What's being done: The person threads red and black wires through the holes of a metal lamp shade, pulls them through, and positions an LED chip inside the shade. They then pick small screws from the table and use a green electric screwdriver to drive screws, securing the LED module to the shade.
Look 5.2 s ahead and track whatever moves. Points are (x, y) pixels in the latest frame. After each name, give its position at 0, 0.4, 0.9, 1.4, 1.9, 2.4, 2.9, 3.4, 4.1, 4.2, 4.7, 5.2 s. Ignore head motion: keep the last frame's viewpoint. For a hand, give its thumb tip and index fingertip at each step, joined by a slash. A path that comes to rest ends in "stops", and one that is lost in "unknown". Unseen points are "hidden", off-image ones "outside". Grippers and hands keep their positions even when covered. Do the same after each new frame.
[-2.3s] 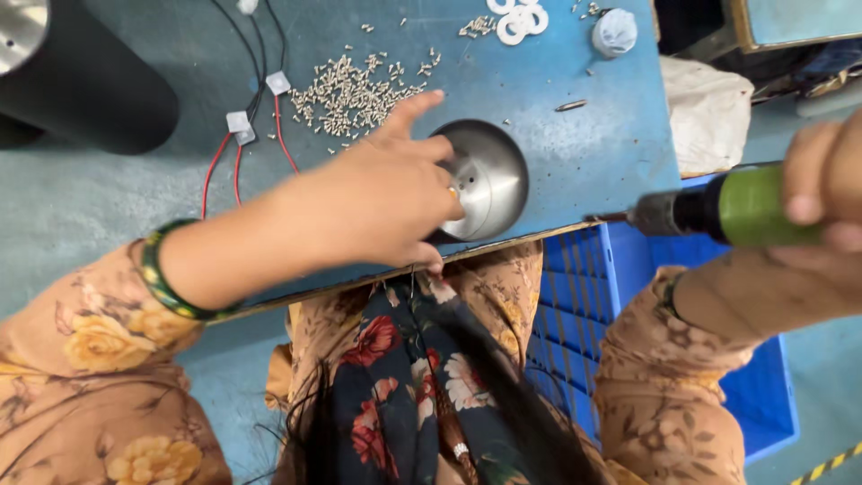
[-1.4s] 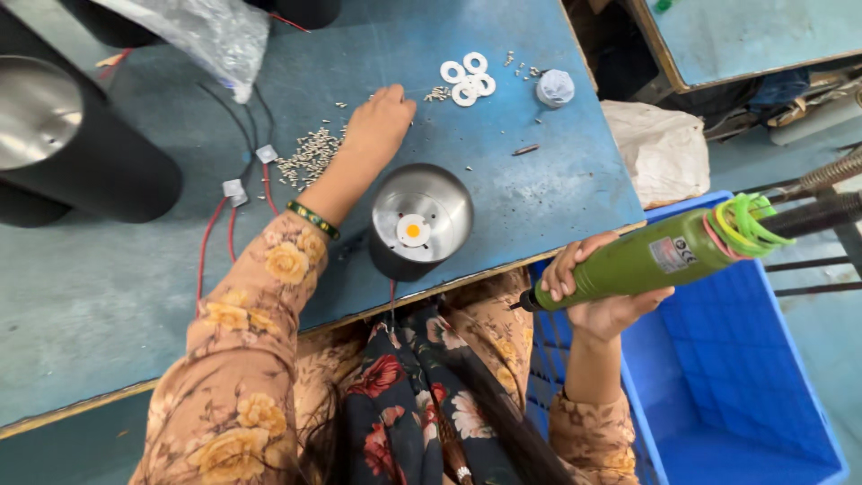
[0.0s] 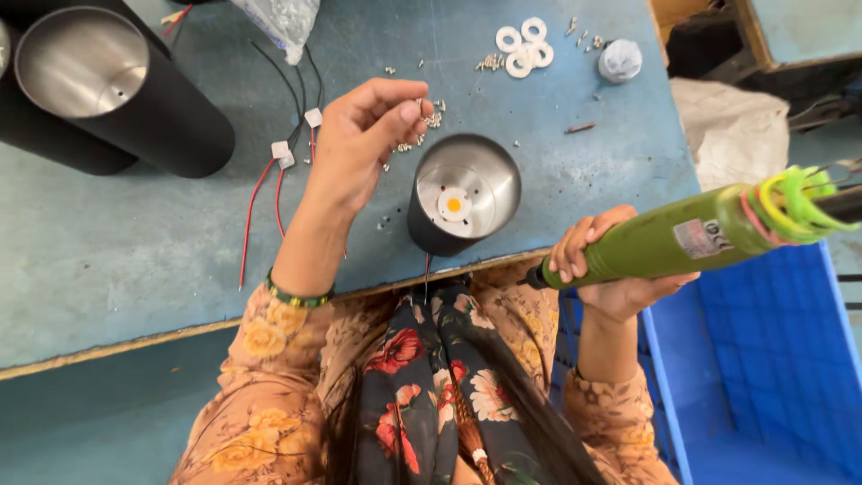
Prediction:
green electric screwdriver: (673, 238) (711, 252) (713, 291) (687, 262) (702, 254) (709, 277) (719, 327) (719, 322) (693, 326) (694, 326) (698, 327) (686, 332)
left hand: (419, 110)/(428, 93) (374, 122)/(368, 112) (452, 103)/(454, 77) (401, 131)/(399, 124) (395, 96)/(388, 96) (507, 357)/(515, 361) (498, 302)/(509, 301) (505, 303)/(515, 302) (507, 300)/(519, 296) (507, 301)/(519, 296) (508, 306)/(516, 289) (504, 314)/(529, 293)
right hand: (709, 283)/(598, 240) (751, 304)/(622, 245) (732, 339)/(631, 279) (718, 306)/(600, 263) (744, 299)/(621, 254) (852, 328)/(693, 261) outside/(758, 312) outside/(760, 299) (831, 345)/(753, 306) (829, 340)/(753, 306) (835, 347)/(760, 310) (773, 331)/(734, 360)

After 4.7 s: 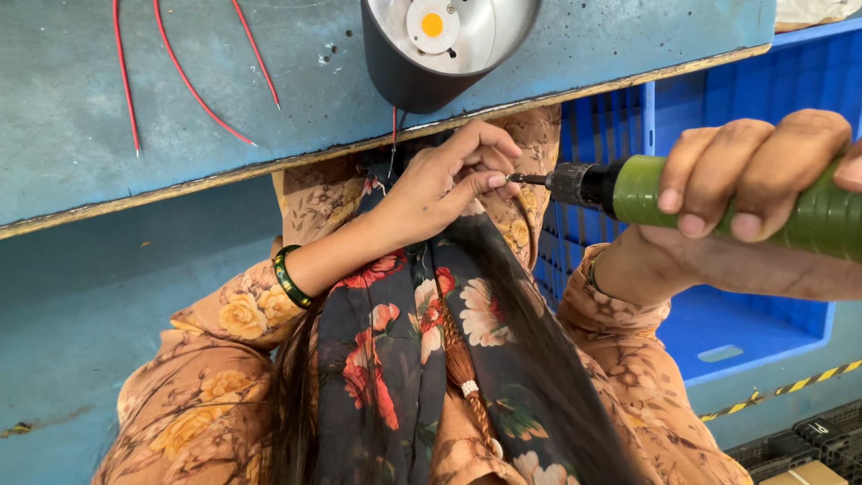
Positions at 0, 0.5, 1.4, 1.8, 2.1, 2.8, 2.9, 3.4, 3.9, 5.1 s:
green electric screwdriver: (734, 202) (722, 210) (782, 178) outside outside outside outside outside outside outside
black metal lamp shade with LED: (444, 36) (444, 36) (460, 5) outside (561, 17) (587, 94) (593, 103) (607, 111) (613, 136) (583, 72)
small silver screw: (510, 178) (507, 184) (556, 163) (682, 58) (656, 72) (575, 113) (575, 120) hidden hidden hidden
left hand: (500, 176)/(511, 154) (495, 185)/(528, 159) outside (541, 86)/(532, 83) (491, 139)/(508, 76) (497, 101)/(491, 110) (510, 105)/(493, 116) (525, 123)/(511, 131) (514, 166)/(510, 168) (539, 168)/outside
right hand: outside/(835, 182) (845, 211)/(770, 243) outside outside outside outside outside outside outside outside

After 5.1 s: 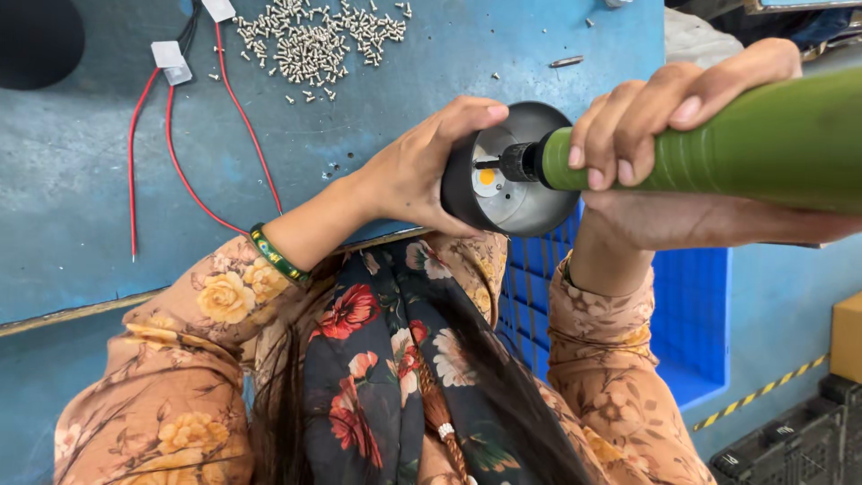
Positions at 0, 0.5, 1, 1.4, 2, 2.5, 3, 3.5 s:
green electric screwdriver: (721, 145) (682, 123) (643, 125) (684, 130) outside (779, 58) outside outside
black metal lamp shade with LED: (512, 170) (514, 181) (514, 194) (515, 172) (521, 135) (508, 121) (494, 112) (482, 111)
left hand: (481, 235)/(497, 112) (491, 245)/(505, 125) (495, 253)/(505, 140) (497, 234)/(511, 115) (482, 213)/(497, 76) (472, 201)/(475, 47) (461, 203)/(446, 65) (455, 194)/(428, 60)
right hand: outside/(704, 119) (840, 234)/(701, 84) (695, 188)/(708, 89) (668, 163)/(700, 82) outside (651, 50)/(688, 30) (535, 94)/(540, 87) (540, 90)/(541, 84)

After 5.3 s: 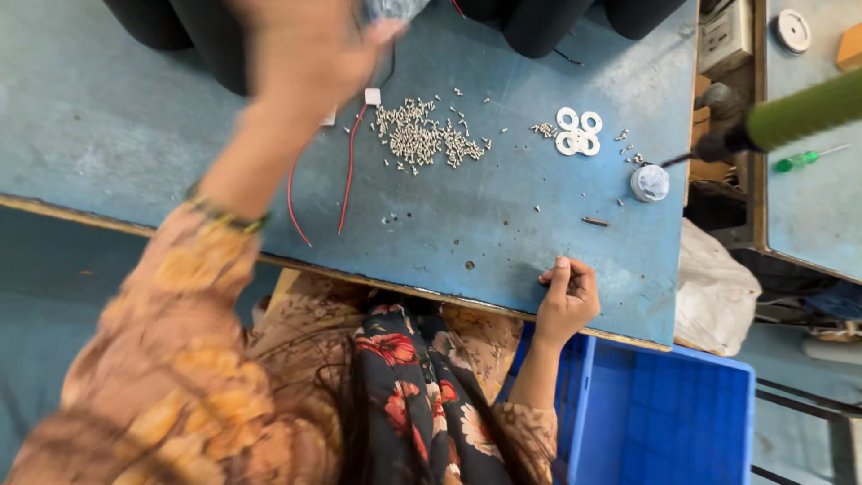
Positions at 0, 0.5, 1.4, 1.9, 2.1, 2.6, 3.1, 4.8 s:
empty black metal lamp shade: (242, 34) (296, 49) (565, 234) (551, 251) (543, 248) (531, 245) (542, 236) (542, 236)
LED chip with red and black wires: (372, 96) (372, 96) (372, 96) (372, 96) (372, 96) (372, 96) (372, 96) (269, 116)
left hand: (345, 41)/outside (307, 110)/(297, 119) (487, 240)/(508, 223) (447, 271)/(507, 173) (430, 287)/(452, 184) (468, 292)/(479, 204) (401, 221)/(397, 173) (290, 60)/(299, 70)
right hand: (564, 259)/(561, 263) (559, 260)/(557, 266) (577, 269)/(576, 268) (491, 287)/(546, 245) (481, 293)/(538, 243) (468, 295)/(526, 256) (470, 340)/(487, 332) (431, 296)/(436, 284)

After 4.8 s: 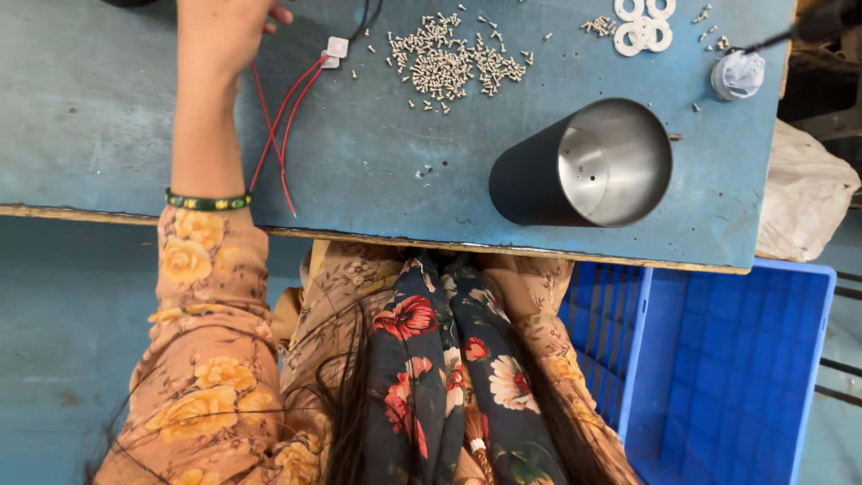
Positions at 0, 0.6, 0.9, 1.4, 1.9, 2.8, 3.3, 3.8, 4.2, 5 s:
LED chip with red and black wires: (256, 61) (473, 179) (525, 279) (533, 264) (523, 275) (526, 280) (524, 280) (524, 277) (535, 268) (548, 265)
thin paste applicator stick: hidden hidden hidden hidden hidden (726, 108) (731, 111) (721, 107) (751, 119) (555, 276)
left hand: outside (453, 165)/(459, 154) (498, 265)/(509, 262) (509, 252)/(521, 249) (499, 264)/(508, 260) (499, 269)/(511, 266) (496, 266)/(508, 264) (496, 264)/(507, 262) (513, 253)/(525, 248) (528, 263)/(542, 247)
right hand: (466, 228)/(469, 215) (462, 225)/(466, 212) (495, 279)/(497, 264) (749, 168)/(751, 171) (729, 101)/(734, 104) (740, 112)/(738, 109) (762, 120)/(769, 112) (740, 110)/(740, 106) (756, 148)/(760, 142) (579, 288)/(581, 281)

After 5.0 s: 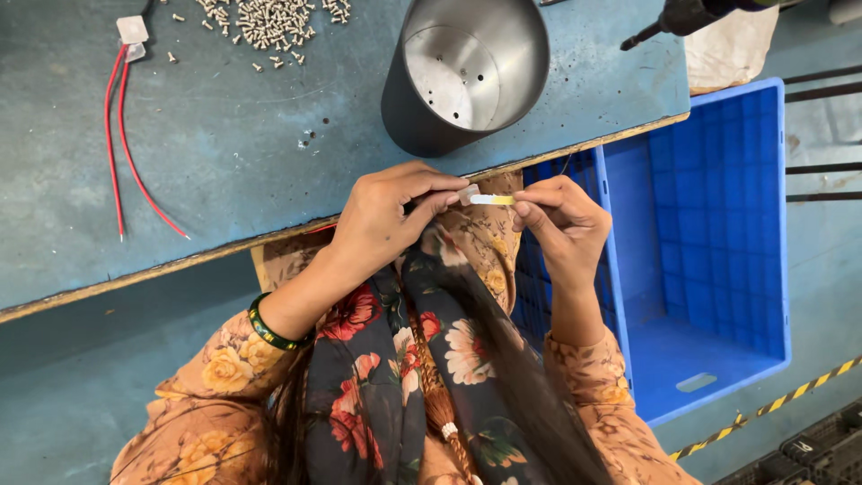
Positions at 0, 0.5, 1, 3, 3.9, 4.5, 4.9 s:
LED chip with red and black wires: (469, 195) (471, 197) (471, 198) (458, 190) (455, 186) (463, 177) (467, 178)
left hand: (455, 199)/(463, 177) (453, 197)/(451, 156) (451, 199)/(440, 168) (439, 191)/(441, 176) (438, 189)/(440, 171) (444, 182)/(453, 166) (446, 182)/(443, 155)

